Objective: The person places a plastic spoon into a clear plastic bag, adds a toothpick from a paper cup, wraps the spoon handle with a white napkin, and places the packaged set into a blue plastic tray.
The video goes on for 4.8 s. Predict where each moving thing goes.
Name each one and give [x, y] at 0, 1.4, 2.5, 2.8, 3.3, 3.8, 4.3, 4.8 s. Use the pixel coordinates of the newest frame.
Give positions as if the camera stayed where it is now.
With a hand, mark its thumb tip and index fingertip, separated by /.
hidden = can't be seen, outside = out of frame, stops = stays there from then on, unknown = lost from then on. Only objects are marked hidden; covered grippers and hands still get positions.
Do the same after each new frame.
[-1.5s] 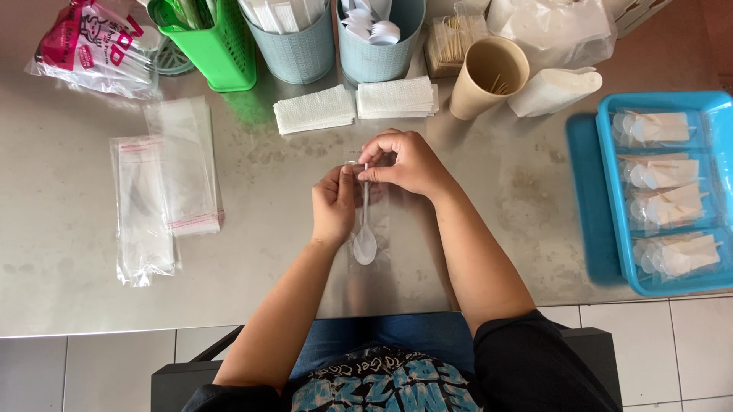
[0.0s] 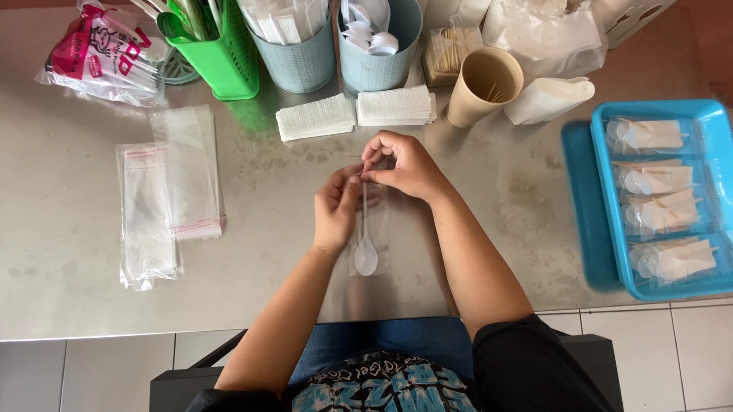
white plastic spoon: [365, 231] [375, 244] [375, 244] [375, 244] [375, 229] [350, 168] [355, 176] [353, 163]
clear plastic bag: [368, 223] [379, 232] [379, 232] [379, 232] [377, 220] [361, 166] [366, 176] [367, 162]
folded white napkin: hidden hidden [429, 146] [420, 149] [437, 144] [455, 150] [447, 163] [407, 155]
left hand: [354, 181]/[361, 168] [381, 136]/[383, 126] [400, 127]/[422, 122] [393, 190]/[370, 152] [373, 266]/[354, 259] [325, 177]/[318, 171] [328, 179]/[320, 163] [315, 164]/[319, 153]
right hand: [363, 181]/[364, 161] [420, 168]/[421, 162] [433, 153]/[452, 110] [436, 149]/[436, 137] [450, 141]/[451, 131] [468, 143]/[470, 135] [459, 158]/[457, 146] [433, 163]/[433, 157]

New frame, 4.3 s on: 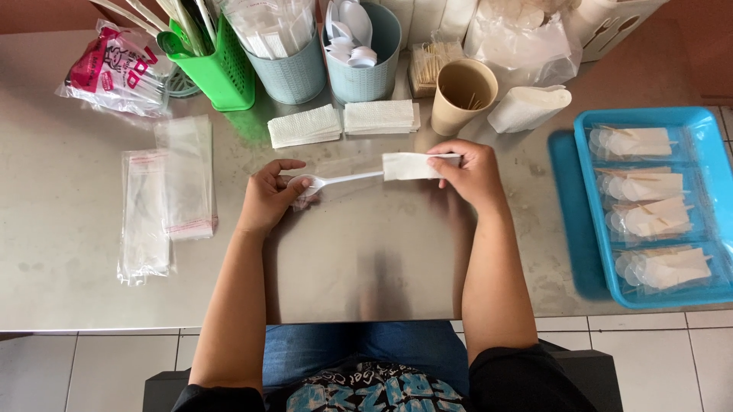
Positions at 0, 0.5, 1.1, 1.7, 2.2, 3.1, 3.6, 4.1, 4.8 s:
white plastic spoon: [334, 180] [331, 167] [334, 172] [334, 172] [334, 173] [368, 182] [354, 208] [348, 225] [371, 242]
clear plastic bag: [345, 180] [344, 166] [347, 171] [349, 171] [350, 173] [380, 168] [364, 194] [360, 213] [379, 248]
folded white napkin: [419, 166] [382, 159] [371, 167] [358, 170] [352, 172] [380, 165] [361, 191] [355, 207] [366, 217]
left hand: [307, 182]/[301, 167] [294, 167]/[300, 158] [298, 164]/[312, 154] [293, 169]/[306, 158] [296, 168]/[309, 159] [340, 209]/[339, 190] [355, 229]/[331, 192] [361, 236]/[354, 213] [343, 226]/[338, 204]
right hand: [430, 161]/[428, 150] [407, 167]/[407, 161] [393, 173]/[398, 162] [384, 175]/[389, 166] [381, 174]/[386, 164] [383, 152]/[420, 107] [353, 192]/[371, 139] [350, 208]/[360, 151] [441, 129]/[479, 128]

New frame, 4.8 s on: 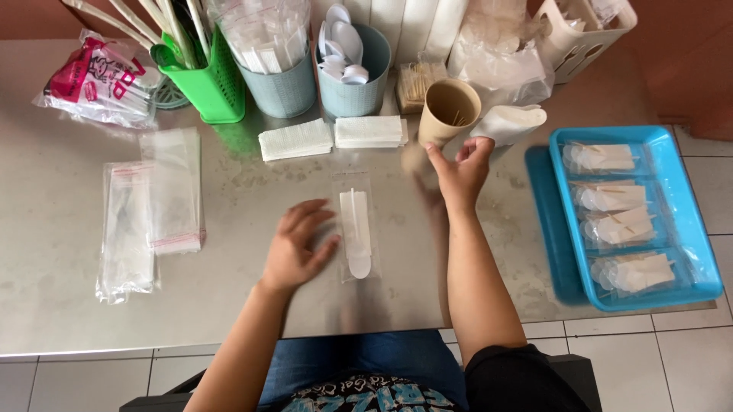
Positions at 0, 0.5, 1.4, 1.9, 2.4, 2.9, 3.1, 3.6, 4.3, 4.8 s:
white plastic spoon: [357, 237] [357, 237] [357, 237] [357, 237] [357, 237] [357, 237] [357, 237] [357, 237] [337, 252] [337, 228]
clear plastic bag: [355, 227] [355, 227] [355, 227] [355, 227] [355, 227] [355, 227] [355, 227] [355, 227] [354, 230] [344, 203]
folded white napkin: [355, 225] [355, 225] [355, 225] [355, 225] [355, 225] [355, 225] [355, 225] [355, 225] [353, 227] [344, 202]
brown paper cup: [448, 113] [448, 117] [436, 148] [432, 146] [434, 147] [439, 142] [445, 130] [449, 120] stops
wooden toothpick: hidden hidden hidden hidden hidden hidden [364, 155] [291, 180] [291, 181] [273, 184]
left hand: [339, 238]/[333, 217] [312, 227]/[304, 215] [426, 159]/[426, 163] [417, 167]/[422, 167] [416, 156]/[419, 155] [406, 143]/[399, 141] [347, 152]/[347, 157] [271, 191]/[280, 198] [271, 188]/[279, 195] [250, 196]/[258, 202]
right hand: [430, 145]/[466, 144] [422, 142]/[461, 119] [427, 145]/[454, 124] [426, 149]/[447, 129] [426, 149]/[448, 127] [421, 150]/[457, 122] [422, 151]/[460, 120] [421, 146]/[459, 126] [352, 280]/[380, 247] [374, 238]/[380, 227]

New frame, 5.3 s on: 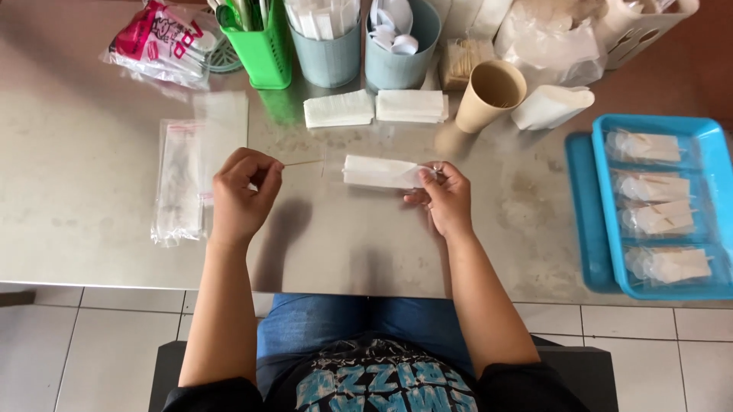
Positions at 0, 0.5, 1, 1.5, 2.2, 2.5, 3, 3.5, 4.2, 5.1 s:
white plastic spoon: [392, 174] [398, 171] [402, 171] [403, 170] [452, 144] [426, 147] [425, 146] [416, 145] [437, 152] [723, 265]
clear plastic bag: [379, 173] [383, 169] [386, 169] [388, 168] [438, 136] [411, 139] [415, 139] [402, 137] [415, 146] [730, 264]
folded white napkin: [379, 172] [383, 169] [386, 169] [383, 167] [438, 135] [411, 139] [412, 138] [401, 135] [413, 143] outside
wooden toothpick: [301, 162] [318, 170] [334, 172] [359, 175] hidden hidden hidden hidden hidden hidden
left hand: [274, 162]/[275, 172] [295, 168]/[294, 175] [313, 161]/[310, 165] [335, 167]/[333, 167] [371, 147]/[375, 116] [384, 132]/[375, 113] [374, 123]/[379, 128] [380, 148]/[387, 153] [393, 161]/[398, 158] [390, 181]/[392, 181]
right hand: [423, 172]/[423, 168] [428, 170]/[428, 167] [431, 169]/[432, 167] [431, 170]/[430, 167] [464, 160]/[459, 157] [450, 162]/[444, 158] [448, 163]/[444, 157] [426, 169]/[430, 163] [438, 173]/[445, 170] [697, 282]/[705, 286]

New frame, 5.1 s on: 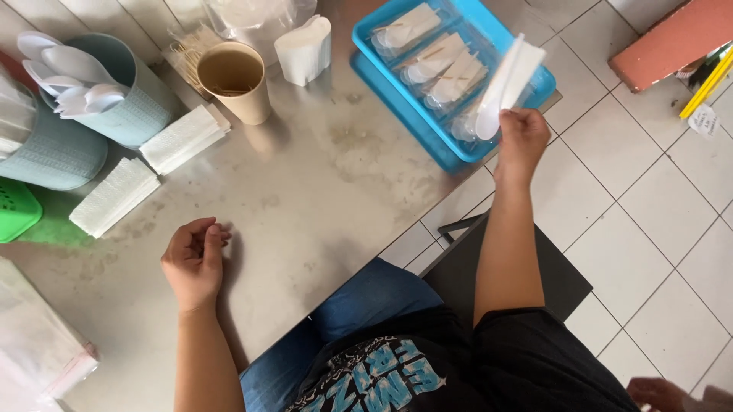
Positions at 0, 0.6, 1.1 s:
white plastic spoon: [500, 92] [489, 113] [484, 118]
clear plastic bag: [507, 85] [500, 108] [490, 112]
folded white napkin: [513, 78] [507, 103] [494, 109]
left hand: [210, 225]/[213, 224] [210, 229]/[213, 227] [195, 240]/[191, 231]
right hand: [502, 112]/[508, 111] [497, 125]/[508, 121] [384, 111]/[395, 101]

